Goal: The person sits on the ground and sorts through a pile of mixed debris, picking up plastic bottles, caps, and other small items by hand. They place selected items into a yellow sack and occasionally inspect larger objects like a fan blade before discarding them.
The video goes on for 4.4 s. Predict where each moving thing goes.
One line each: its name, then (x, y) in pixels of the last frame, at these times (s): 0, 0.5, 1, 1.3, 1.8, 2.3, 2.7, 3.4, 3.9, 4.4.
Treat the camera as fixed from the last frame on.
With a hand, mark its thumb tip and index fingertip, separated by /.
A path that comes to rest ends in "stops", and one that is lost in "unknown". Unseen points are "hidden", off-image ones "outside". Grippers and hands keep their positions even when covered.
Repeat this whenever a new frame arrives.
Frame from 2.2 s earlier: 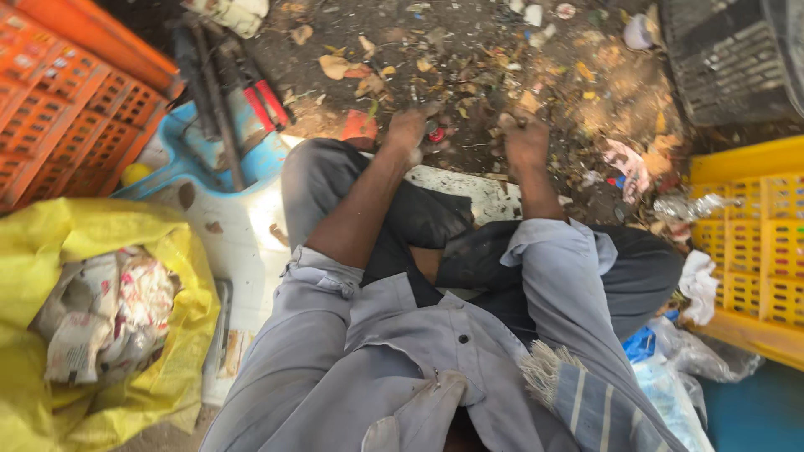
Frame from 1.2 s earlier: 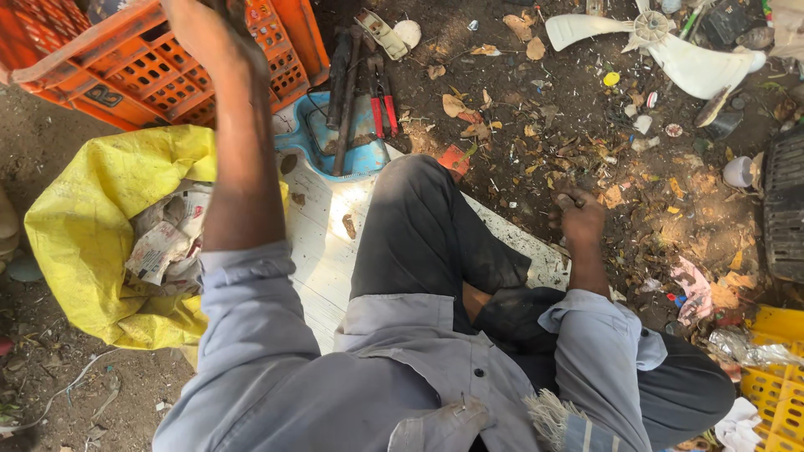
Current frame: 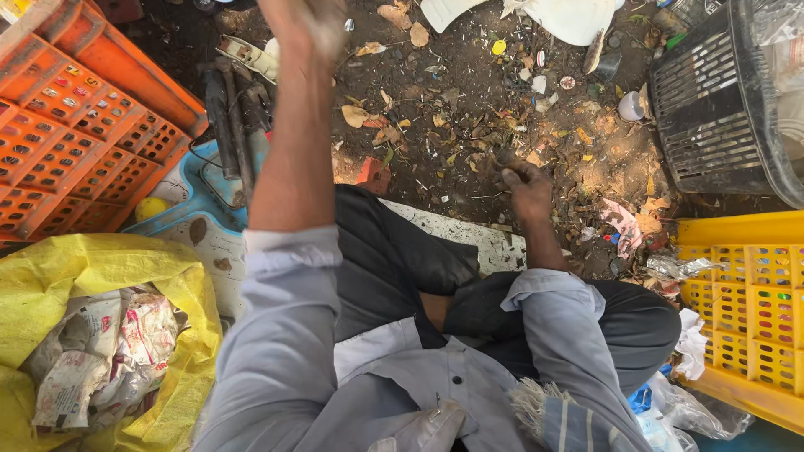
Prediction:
right hand: (506, 172)/(508, 166) (528, 170)/(542, 155) (558, 166)/(557, 161) (577, 181)/(587, 174) outside (525, 219)/(525, 192) (595, 238)/(594, 230) (514, 163)/(518, 158) (456, 100)/(469, 96) (496, 107)/(507, 93)

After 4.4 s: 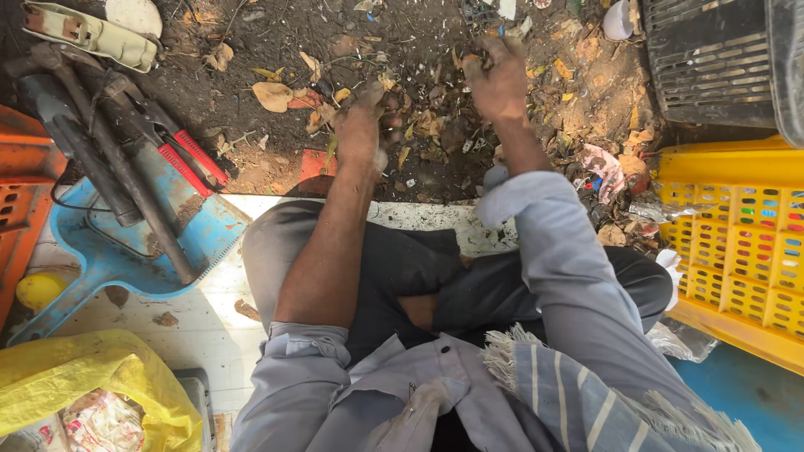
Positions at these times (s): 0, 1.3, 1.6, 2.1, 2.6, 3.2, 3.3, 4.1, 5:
red and white bottle cap: hidden (463, 154) (463, 154) (467, 151) (472, 169) hidden hidden hidden hidden
left hand: (374, 83)/(377, 85) (430, 119)/(435, 122) (437, 125)/(439, 137) (433, 123)/(437, 138) (451, 128)/(462, 142) (385, 88)/(414, 101) (388, 88)/(417, 101) (432, 112)/(440, 136) (400, 99)/(381, 97)
right hand: (457, 76)/(466, 53) (495, 139)/(497, 134) (491, 145)/(496, 134) (468, 163)/(475, 148) (478, 164)/(472, 155) outside outside (513, 139)/(513, 134) (515, 129)/(518, 126)

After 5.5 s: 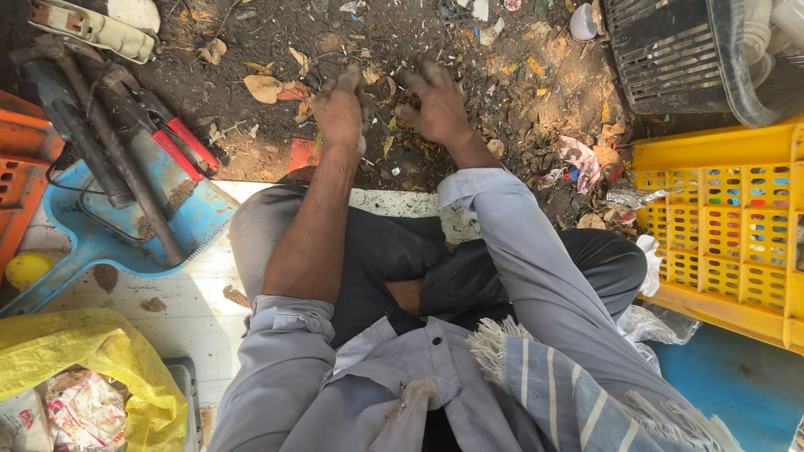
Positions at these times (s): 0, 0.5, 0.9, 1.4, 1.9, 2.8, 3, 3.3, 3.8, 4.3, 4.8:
left hand: (353, 72)/(360, 84) (329, 52)/(341, 64) (331, 55)/(341, 67) (350, 53)/(359, 69) (356, 55)/(365, 72) (349, 45)/(363, 59) (350, 46)/(363, 63) (369, 58)/(378, 72) (349, 54)/(357, 67) (358, 55)/(367, 68) (359, 76)/(375, 93)
right hand: (402, 111)/(408, 88) (495, 106)/(499, 94) (496, 143)/(496, 112) (462, 192)/(455, 169) (596, 187)/(603, 176) (586, 207)/(599, 187) (600, 282)/(607, 259) (627, 258)/(627, 240) (642, 152)/(646, 143) (623, 276)/(630, 268) (659, 290)/(655, 288)

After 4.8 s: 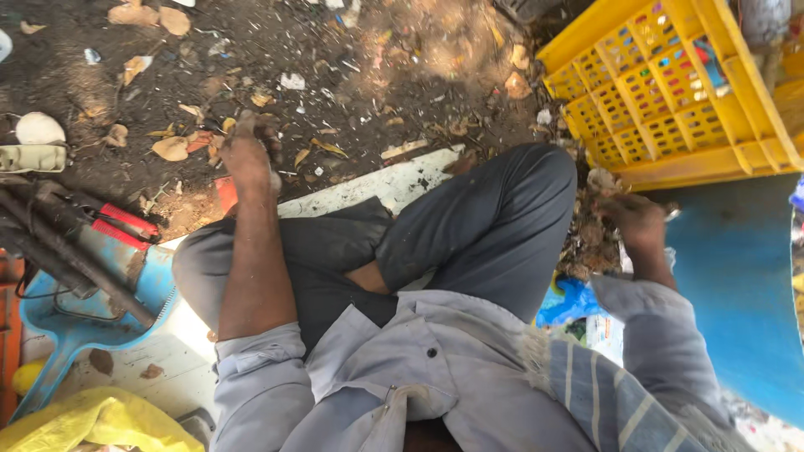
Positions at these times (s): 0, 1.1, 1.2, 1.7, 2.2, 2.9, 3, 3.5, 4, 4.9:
white plastic fragment: (293, 82) (293, 82) (293, 82) (293, 82) (293, 82) (293, 82) (305, 62) hidden hidden hidden
left hand: (241, 110)/(264, 119) (112, 130)/(126, 126) (155, 113)/(157, 119) (339, 105)/(316, 100) (293, 73)/(282, 82) (204, 55)/(218, 76) (206, 96)/(221, 109) (213, 91)/(227, 107) (227, 89)/(240, 100) (224, 96)/(237, 106)
right hand: (610, 200)/(606, 200) (569, 25)/(563, 34) (612, 6)/(601, 12) (355, 152)/(354, 129) (351, 188)/(345, 166) (322, 153)/(312, 125) (295, 133)/(286, 97) (455, 124)/(445, 120) (378, 159)/(351, 144) (496, 150)/(488, 117)

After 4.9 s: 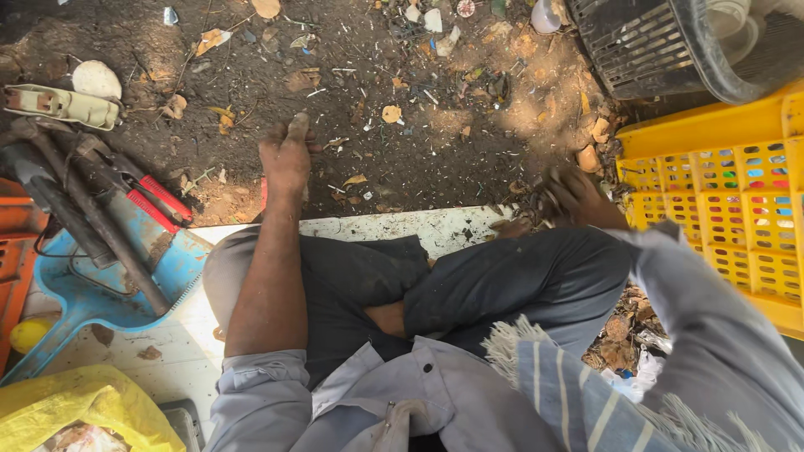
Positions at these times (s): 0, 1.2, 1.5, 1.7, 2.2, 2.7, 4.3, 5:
white three-blade fan: hidden hidden outside outside (436, 88) (492, 160) hidden hidden
small black cup: hidden hidden hidden hidden hidden hidden outside (419, 23)
left hand: (299, 113)/(307, 123) (304, 105)/(310, 113) (312, 110)/(317, 118) (261, 83)/(271, 92) (272, 127)/(289, 124) (264, 125)/(283, 133) (274, 110)/(290, 118) (313, 104)/(311, 111)
right hand: (542, 216)/(542, 182) outside outside (541, 36)/(558, 17) (575, 103)/(585, 87) (619, 146)/(626, 136) outside (459, 128)/(438, 79)

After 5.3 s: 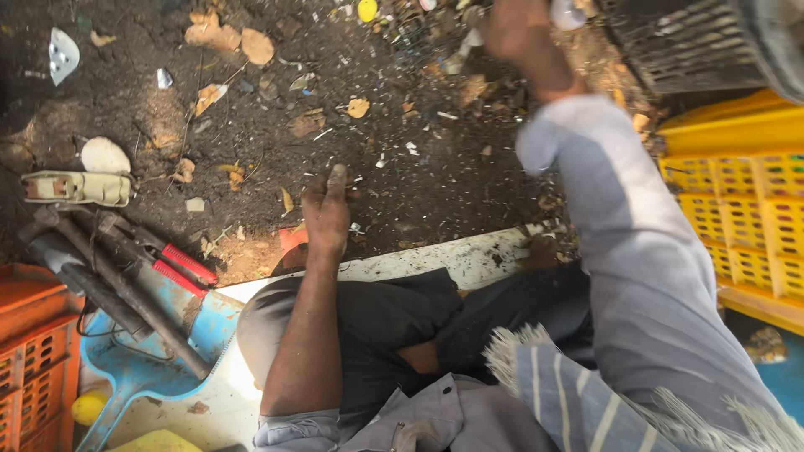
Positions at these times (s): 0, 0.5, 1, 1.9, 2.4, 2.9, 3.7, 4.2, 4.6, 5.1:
rusty metal rod: hidden hidden hidden (373, 185) (358, 202) (341, 228) (323, 225) (195, 252) (208, 282) (207, 277)
small black cup: (429, 84) (415, 123) (410, 149) stops
pale oblong scrap piece: (453, 60) (423, 145) (414, 167) stops
left hand: (339, 168)/(348, 172) (347, 169)/(359, 176) (345, 169)/(357, 179) (386, 200)/(375, 190) (374, 206)/(369, 190) (346, 212)/(350, 204) (326, 218)/(310, 220) (173, 249)/(164, 229) (182, 287)/(173, 253) (185, 281)/(175, 263)

